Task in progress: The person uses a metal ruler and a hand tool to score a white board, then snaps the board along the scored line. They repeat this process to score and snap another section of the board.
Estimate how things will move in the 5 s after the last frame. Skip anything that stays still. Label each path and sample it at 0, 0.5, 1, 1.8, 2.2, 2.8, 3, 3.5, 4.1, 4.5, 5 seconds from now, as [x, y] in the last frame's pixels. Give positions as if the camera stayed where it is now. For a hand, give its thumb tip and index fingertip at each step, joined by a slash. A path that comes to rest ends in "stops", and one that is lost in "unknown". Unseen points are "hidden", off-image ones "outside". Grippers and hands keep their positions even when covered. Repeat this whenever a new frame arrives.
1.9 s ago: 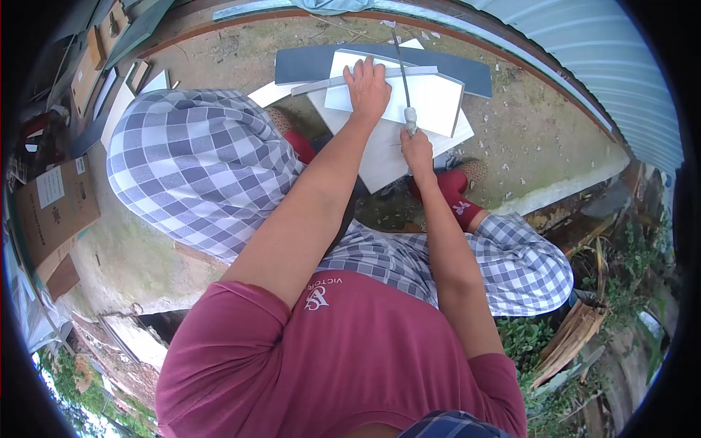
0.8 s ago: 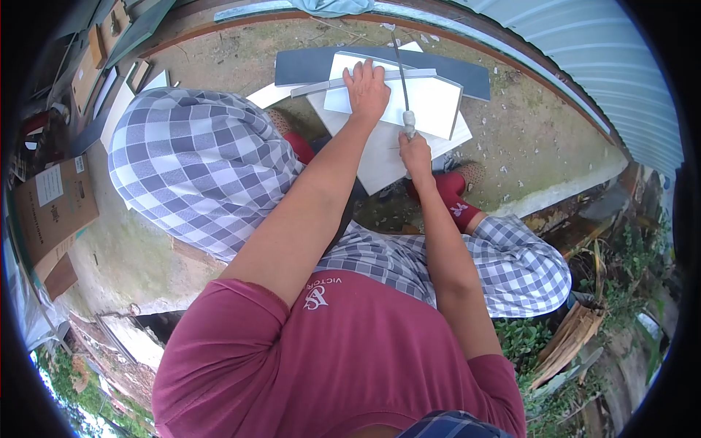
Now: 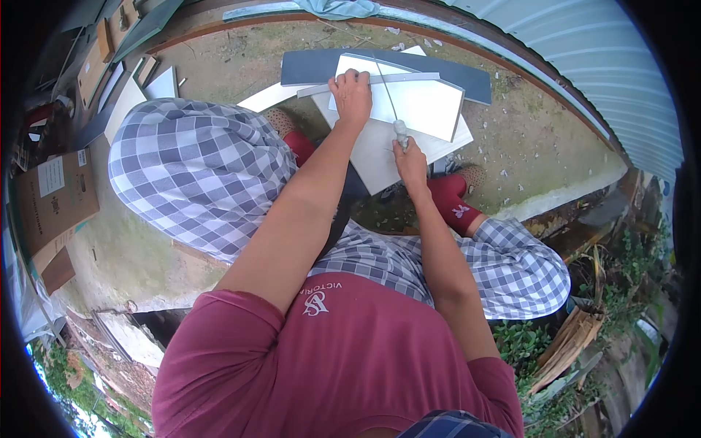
long grey metal ruler strip: [369, 80] [387, 82] [386, 82] [387, 80] [394, 84] [396, 81] [390, 77] [383, 77] [374, 78] [374, 73] [377, 78]
thin saw blade with wrapped handle: [396, 120] [400, 123] [394, 127] [395, 119] [404, 123] [408, 115] [404, 115] [388, 89] [390, 125] [395, 122] [393, 128]
left hand: [368, 88]/[366, 77] [379, 89]/[382, 79] [379, 90]/[381, 77] [379, 87]/[380, 78] [388, 95]/[387, 87] [389, 93]/[388, 80] [388, 88]/[387, 75] unknown
right hand: [395, 142]/[402, 144] [395, 146]/[403, 149] [389, 147]/[397, 151] [392, 143]/[401, 143] [401, 148]/[408, 150] [403, 141]/[409, 145] [400, 138]/[404, 141] [389, 117]/[396, 117] [391, 146]/[397, 146] [396, 147]/[404, 147] [391, 151]/[398, 152]

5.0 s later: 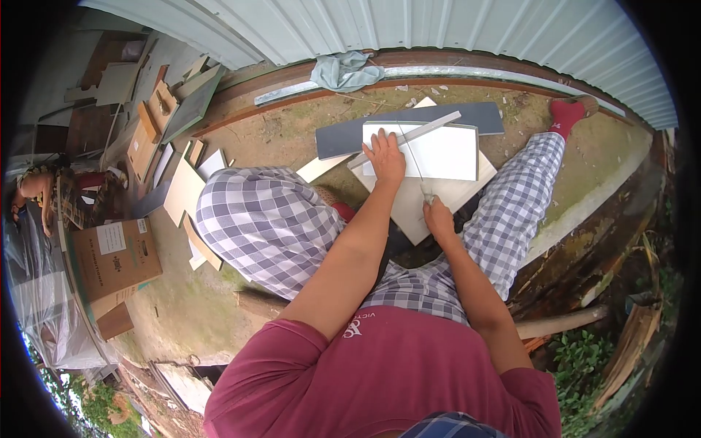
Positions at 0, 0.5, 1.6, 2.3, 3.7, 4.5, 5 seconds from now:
thin saw blade with wrapped handle: [423, 180] [427, 176] [422, 173] [416, 165] [412, 153] [422, 168] [417, 155]
left hand: [394, 150]/[392, 135] [398, 119]/[390, 108] [496, 380]/[523, 357] [522, 356]/[538, 335] [390, 150]/[384, 137] stops
right hand: [425, 200]/[432, 200] [428, 195]/[431, 199] [423, 191]/[426, 192] [414, 185]/[417, 187] [413, 178]/[422, 176] [425, 195]/[433, 192] [422, 182]/[430, 180]

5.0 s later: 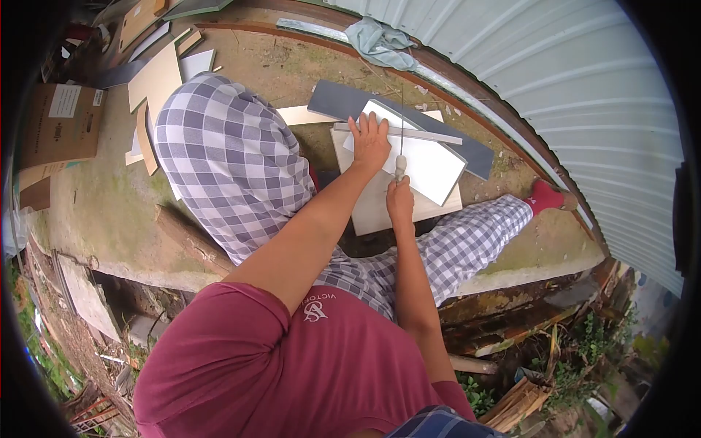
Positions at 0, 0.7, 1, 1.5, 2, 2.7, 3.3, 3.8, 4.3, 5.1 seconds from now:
thin saw blade with wrapped handle: [401, 154] [408, 150] [406, 161] [407, 152] [408, 152] [407, 176] [405, 174] [405, 173] [405, 171] [406, 160]
left hand: [383, 138]/[383, 121] [397, 143]/[394, 124] [399, 144]/[394, 125] unknown
right hand: [392, 182]/[399, 183] [397, 174]/[404, 176] [394, 187]/[402, 188] [396, 176]/[403, 178] [397, 176]/[405, 177] [397, 201]/[403, 204] [394, 196]/[401, 199] [394, 198]/[402, 199] [395, 196]/[402, 198] [397, 185]/[403, 188]

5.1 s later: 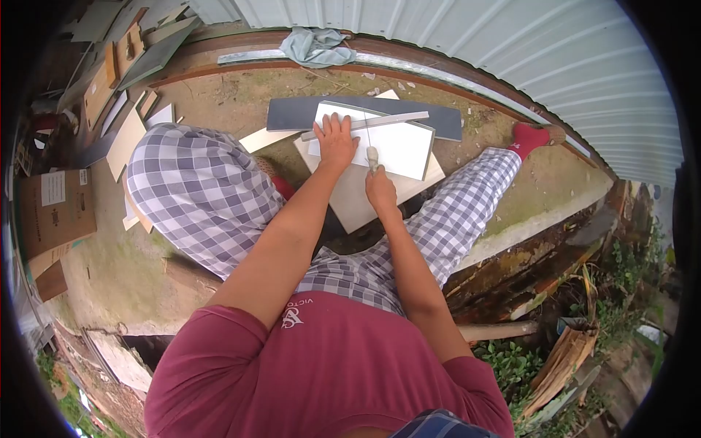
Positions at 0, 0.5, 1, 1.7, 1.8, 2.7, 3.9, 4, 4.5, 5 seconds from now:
long grey metal ruler strip: [366, 123] [364, 123] [363, 124] [363, 125] [363, 125] [355, 125] stops
thin saw blade with wrapped handle: [370, 146] [371, 152] [372, 157] [372, 146] [369, 134] [365, 147] [358, 132] [364, 158] [365, 166] [368, 170]
left hand: [356, 139]/[347, 117] [357, 140]/[346, 117] [358, 141]/[346, 117] [360, 140]/[346, 117] [360, 139]/[345, 117] [347, 133]/[338, 117] stops
right hand: [368, 172]/[376, 173] [369, 179]/[377, 178] [369, 185]/[378, 184] [371, 175]/[379, 173] [369, 162]/[377, 161] [363, 174]/[371, 172] [357, 158]/[365, 157] [362, 183]/[371, 182] [364, 192]/[372, 192] [366, 196]/[374, 195]

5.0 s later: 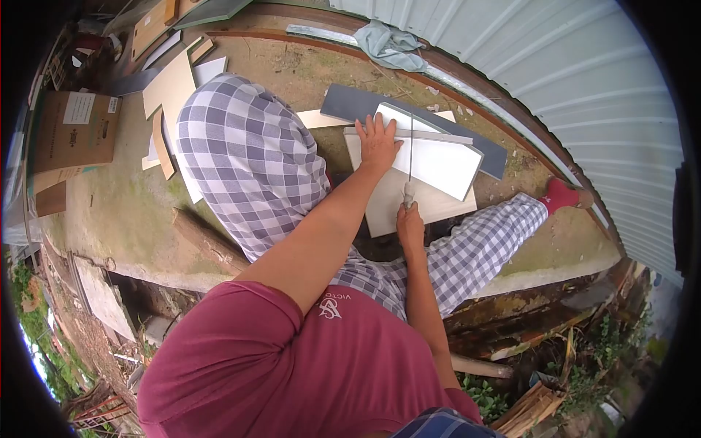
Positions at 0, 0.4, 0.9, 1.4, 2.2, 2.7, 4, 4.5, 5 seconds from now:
long grey metal ruler strip: [409, 134] [409, 133] [412, 149] [407, 133] [412, 135] [407, 131] [406, 127] [407, 128] [412, 135]
thin saw blade with wrapped handle: [410, 181] [409, 176] [412, 167] [408, 164] [414, 143] [410, 148] [409, 154] [409, 148] [414, 144]
right hand: [402, 206]/[408, 207] [402, 197]/[409, 199] [401, 192]/[408, 194] [399, 191]/[407, 191] [404, 168]/[412, 169] [403, 174]/[411, 176] [403, 179]/[410, 181] [405, 174]/[412, 176] [406, 169]/[414, 170]

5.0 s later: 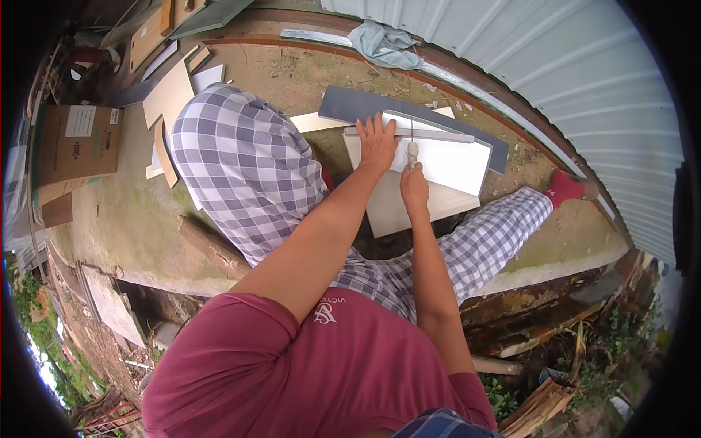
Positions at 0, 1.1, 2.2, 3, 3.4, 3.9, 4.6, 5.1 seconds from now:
long grey metal ruler strip: [410, 132] [411, 135] [403, 131] [404, 131] [399, 134] stops
thin saw blade with wrapped handle: [413, 141] [411, 155] [454, 173] [429, 169] [426, 168] [424, 162] [423, 165] [442, 164]
left hand: [398, 140]/[393, 122] [397, 140]/[393, 124] [386, 140]/[383, 122] [405, 141]/[407, 127] [411, 138]/[416, 126] [407, 135]/[414, 121] [405, 140]/[414, 123] [390, 142]/[392, 129]
right hand: [406, 167]/[414, 168] [406, 180]/[413, 183] [443, 196]/[447, 197] [421, 189]/[427, 191] [420, 190]/[426, 192] [417, 184]/[425, 187] [417, 188]/[425, 191] [433, 187]/[439, 187]

